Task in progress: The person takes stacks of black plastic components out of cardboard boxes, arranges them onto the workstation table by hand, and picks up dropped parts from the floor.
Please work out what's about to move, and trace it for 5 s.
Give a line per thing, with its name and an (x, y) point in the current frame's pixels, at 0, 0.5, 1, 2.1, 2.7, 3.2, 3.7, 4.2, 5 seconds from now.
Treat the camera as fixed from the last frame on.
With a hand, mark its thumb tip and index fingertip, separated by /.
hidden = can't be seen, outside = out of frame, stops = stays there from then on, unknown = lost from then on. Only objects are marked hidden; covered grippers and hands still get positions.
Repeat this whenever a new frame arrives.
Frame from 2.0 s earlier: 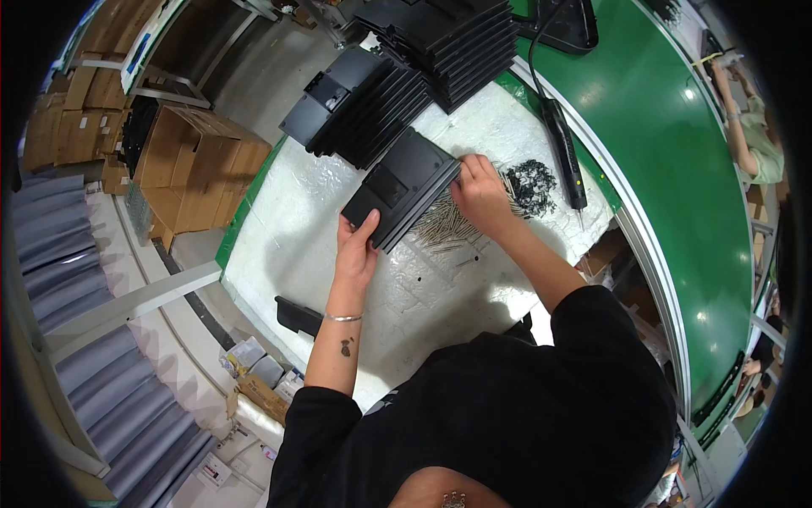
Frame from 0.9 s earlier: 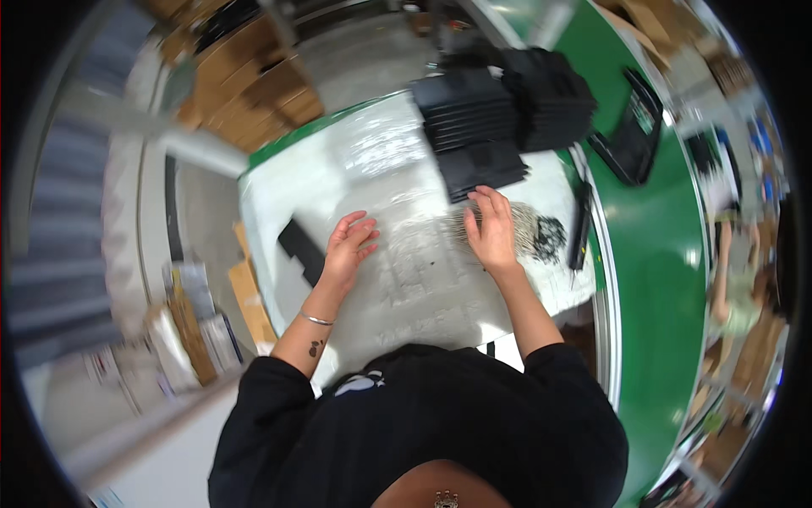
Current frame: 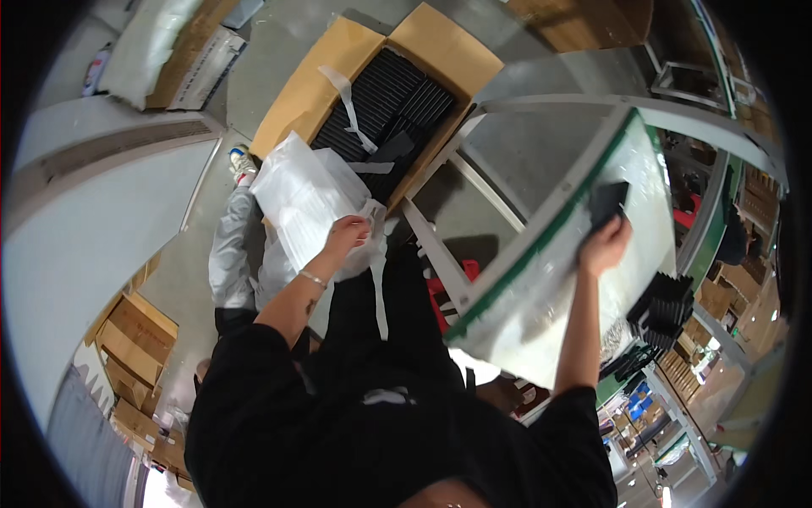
black plastic panel: (608, 208) (629, 244) (601, 204) (627, 386) (635, 341) (648, 314) (638, 305) (643, 310) hidden
black plastic panel: (398, 145) (396, 146) (451, 137) (627, 381) (634, 338) (648, 312) (639, 304) (644, 309) hidden
left hand: (366, 224)/(367, 220) (380, 151)/(378, 148) (428, 136)/(427, 115) (627, 382)/(633, 361) (654, 323)/(653, 297) (634, 321)/(664, 300) (626, 311)/(651, 293) (624, 307)/(644, 290) (339, 249)/(297, 219)
right hand: (615, 217)/(620, 212) (639, 253)/(636, 242) (602, 219)/(608, 211) (628, 383)/(638, 380) (634, 351)/(640, 337) (651, 319)/(651, 312) (642, 309)/(644, 308) (633, 336)/(639, 334) (550, 255)/(567, 229)

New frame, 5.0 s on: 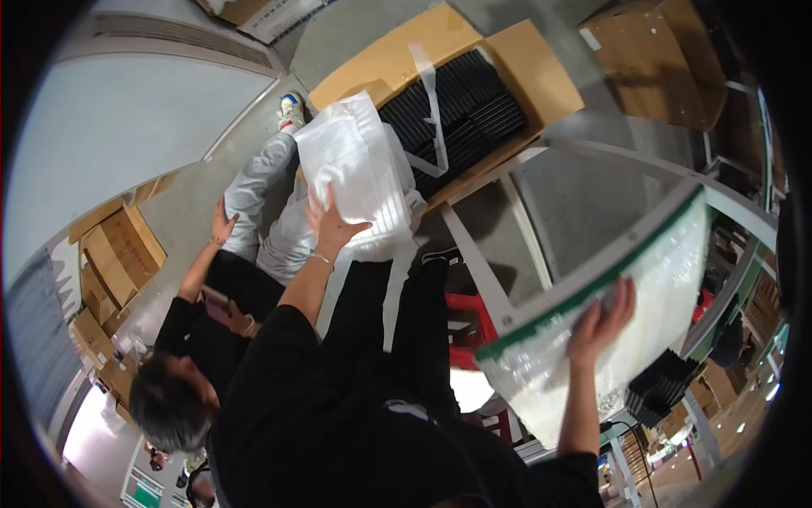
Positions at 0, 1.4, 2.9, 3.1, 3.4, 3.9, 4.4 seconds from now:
white foam wrapping sheets: (358, 171) (378, 205) (419, 395) (424, 404) (437, 417) (484, 392) (473, 376)
left hand: (369, 228)/(335, 181) (410, 188)/(430, 181) (425, 376)/(409, 386) (438, 402)/(441, 398) (430, 423)/(449, 422) (457, 383)/(477, 381) (456, 390)/(473, 386)
right hand: (599, 299)/(622, 278) (601, 330)/(621, 309) (443, 422)/(430, 396) (456, 427)/(449, 412) (451, 434)/(455, 422) (481, 397)/(485, 403) (453, 350)/(448, 344)

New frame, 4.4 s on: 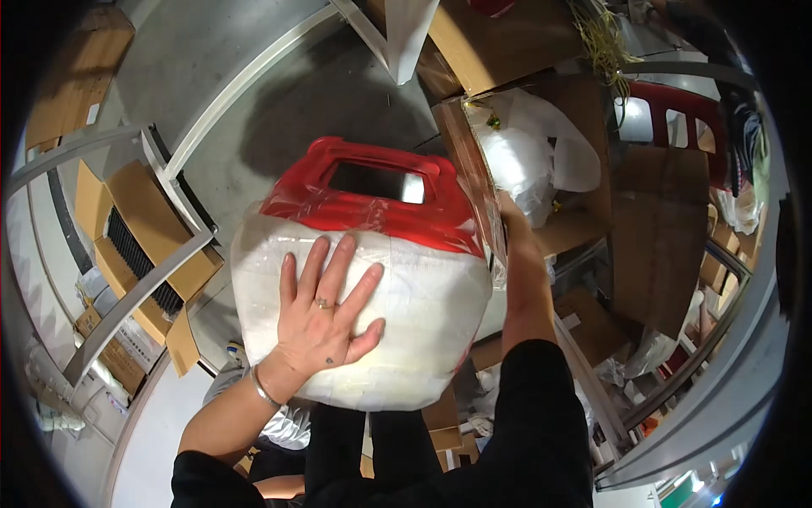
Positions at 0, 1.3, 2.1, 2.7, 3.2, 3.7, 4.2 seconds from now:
stack of black plastic panels: hidden (187, 254) (187, 254) (189, 252) (193, 254) (192, 251) (160, 277)
left hand: (376, 318)/(377, 264) (229, 394)/(228, 388) (185, 262)/(182, 261) (190, 269)/(185, 271) (195, 267)/(196, 268) (196, 268)/(195, 266) (163, 299)/(171, 280)
right hand: (476, 185)/(477, 185) (330, 347)/(339, 338) (183, 250)/(204, 233) (184, 239)/(198, 229) (186, 254)/(195, 240) (183, 260)/(195, 241) (155, 293)/(150, 268)

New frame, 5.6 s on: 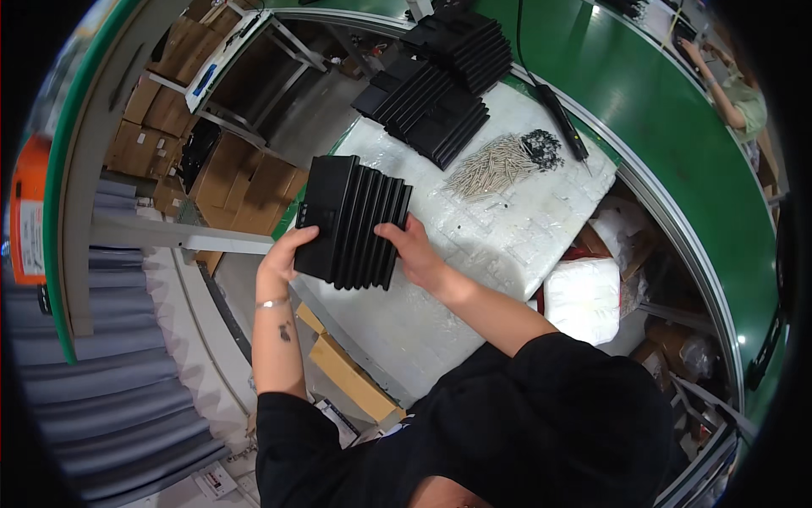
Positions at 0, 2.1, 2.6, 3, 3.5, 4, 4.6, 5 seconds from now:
stack of black plastic panels: (353, 224) (377, 174) stops
small white foam scrap: hidden (407, 62) (407, 62) hidden hidden hidden (426, 389) (428, 377)
left hand: (314, 228)/(326, 219) (360, 119)/(360, 124) (359, 106)/(357, 102) (360, 119)/(372, 103) (360, 99)/(372, 102) (285, 180)/(297, 176) (330, 408)/(336, 399) (412, 397)/(419, 390)
right hand: (378, 227)/(375, 214) (365, 108)/(371, 97) (370, 106)/(380, 99) (374, 86)/(379, 84) (371, 94)/(383, 92) (346, 143)/(348, 141) (388, 397)/(394, 395) (407, 363)/(414, 361)

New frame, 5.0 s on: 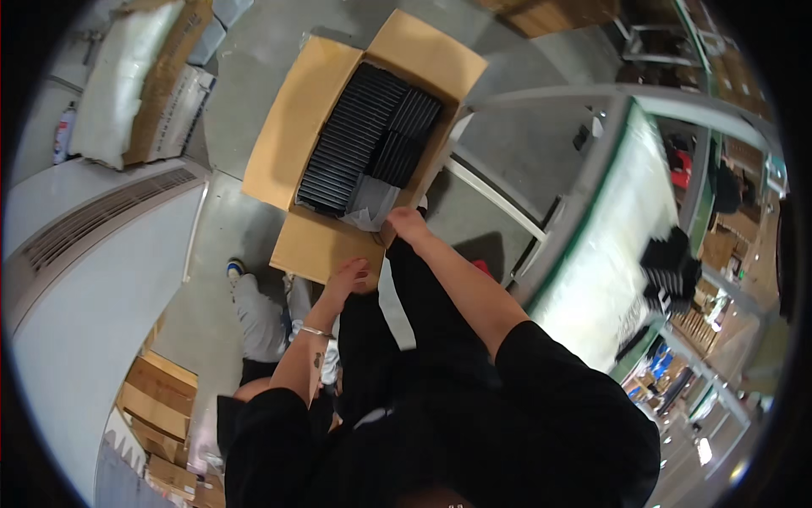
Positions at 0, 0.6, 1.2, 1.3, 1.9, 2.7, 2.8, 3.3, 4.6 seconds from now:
stack of black plastic panels: (664, 257) (664, 257) (664, 257) (664, 257) (664, 257) (664, 257) (664, 257) (664, 257) (652, 222)
stack of black plastic panels: (395, 159) (399, 151) (397, 151) (397, 150) (398, 155) (630, 98) (704, 223) (655, 310) (634, 279)
small white foam scrap: (401, 261) (357, 216) hidden hidden hidden hidden hidden hidden hidden
left hand: (366, 256)/(370, 253) (402, 172)/(375, 160) (398, 168)/(372, 153) (399, 166)/(373, 153) (394, 176)/(379, 169) (493, 177)/(452, 50) (623, 266)/(670, 145) (631, 311)/(673, 298) (663, 227)/(673, 209)
right hand: (393, 213)/(394, 217) (410, 154)/(424, 159) (397, 161)/(420, 161) (402, 154)/(422, 158) (393, 168)/(419, 168) (649, 250)/(701, 199) (688, 288)/(703, 255) (631, 309)/(632, 294) (607, 293)/(600, 284)

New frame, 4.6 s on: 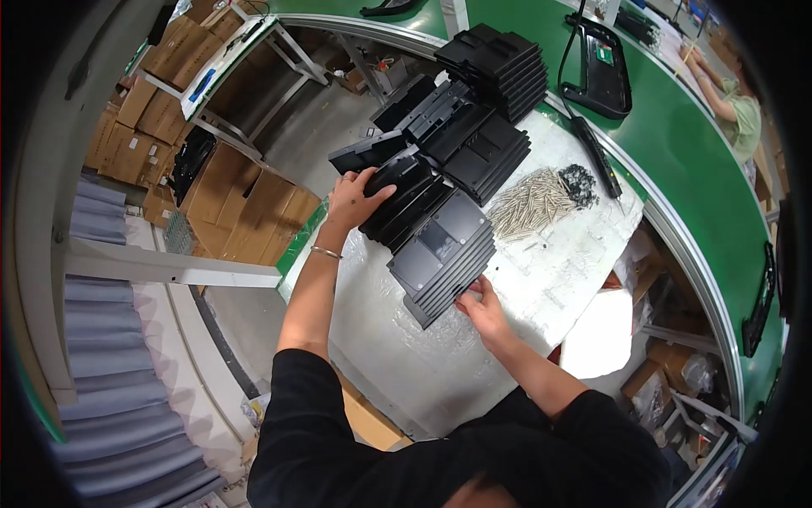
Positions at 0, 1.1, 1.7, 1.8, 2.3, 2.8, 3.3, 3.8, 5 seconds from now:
stack of black plastic panels: (397, 197) (394, 195) (367, 234) (367, 234) hidden hidden hidden hidden hidden
left hand: (390, 192)/(372, 168) (364, 180)/(359, 169) (302, 429)/(307, 423) (326, 441)/(331, 436) (385, 369)/(375, 370) (376, 339)/(364, 348) (379, 340)/(367, 344) (378, 349)/(363, 352) (366, 343)/(370, 340)
right hand: (460, 295)/(472, 273) (464, 310)/(462, 294) (356, 416)/(360, 415) (361, 413)/(366, 412) (374, 347)/(384, 335) (371, 324)/(383, 316) (370, 328)/(380, 319) (371, 331)/(379, 327) (361, 333)/(370, 306)

